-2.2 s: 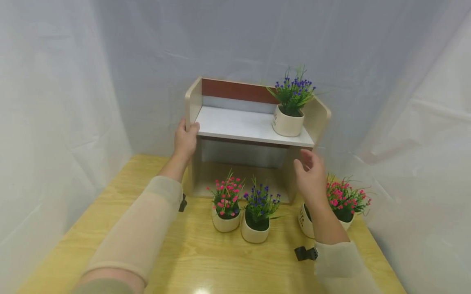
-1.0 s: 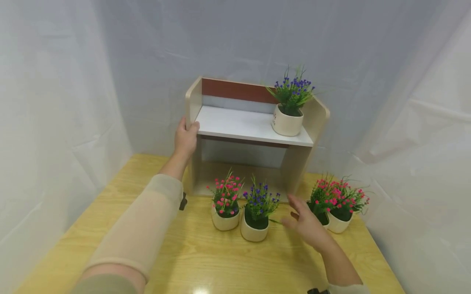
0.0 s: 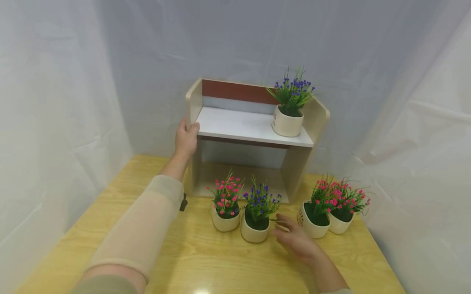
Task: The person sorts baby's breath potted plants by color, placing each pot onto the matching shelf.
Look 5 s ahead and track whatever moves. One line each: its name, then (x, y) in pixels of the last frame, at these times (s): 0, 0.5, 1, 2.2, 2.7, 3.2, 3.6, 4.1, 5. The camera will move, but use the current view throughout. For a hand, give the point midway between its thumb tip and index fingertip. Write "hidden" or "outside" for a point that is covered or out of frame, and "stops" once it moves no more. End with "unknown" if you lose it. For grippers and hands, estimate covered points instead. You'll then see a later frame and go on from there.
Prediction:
purple flower plant in cream pot: (256, 218) (257, 217) (257, 217) (265, 174) (257, 141) (247, 120) (242, 112) (237, 107) (236, 105)
right hand: (267, 221) (250, 220) (247, 220) (254, 179) (247, 147) (240, 126) (238, 117) (229, 115) (230, 112)

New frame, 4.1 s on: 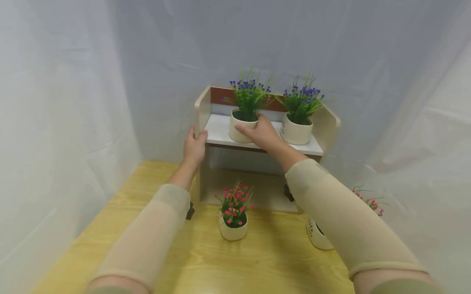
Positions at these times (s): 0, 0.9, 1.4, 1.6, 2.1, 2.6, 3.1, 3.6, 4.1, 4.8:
right hand: (237, 122) (238, 118) (244, 117) (245, 119) (248, 136) (255, 157) (255, 183) (244, 207) (235, 216) (232, 217)

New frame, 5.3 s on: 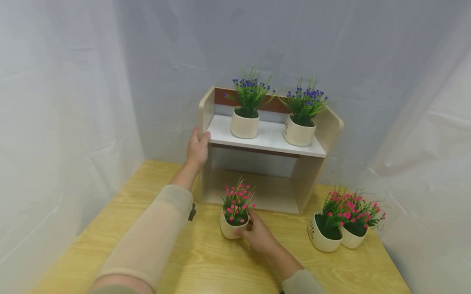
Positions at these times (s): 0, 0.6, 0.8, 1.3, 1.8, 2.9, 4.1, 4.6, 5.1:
pink flower plant in cream pot: (235, 214) (237, 191) (235, 188) (232, 187) (230, 181) stops
right hand: (233, 215) (230, 195) (229, 191) (227, 192) (225, 186) (229, 181) (252, 187) (271, 194) (287, 208)

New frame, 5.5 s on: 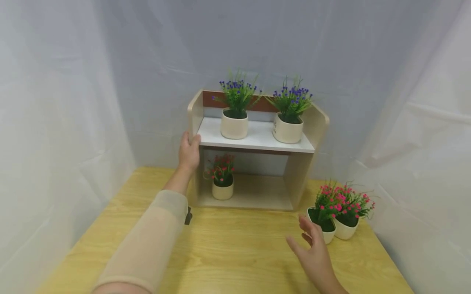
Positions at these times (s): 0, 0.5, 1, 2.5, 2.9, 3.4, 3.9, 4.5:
pink flower plant in lettered cream pot: (323, 217) (323, 217) (323, 217) (319, 215) (317, 217) (299, 213) (271, 206) (259, 193)
right hand: (285, 223) (295, 244) (316, 237) (313, 219) (311, 220) (293, 218) (268, 211) (255, 199)

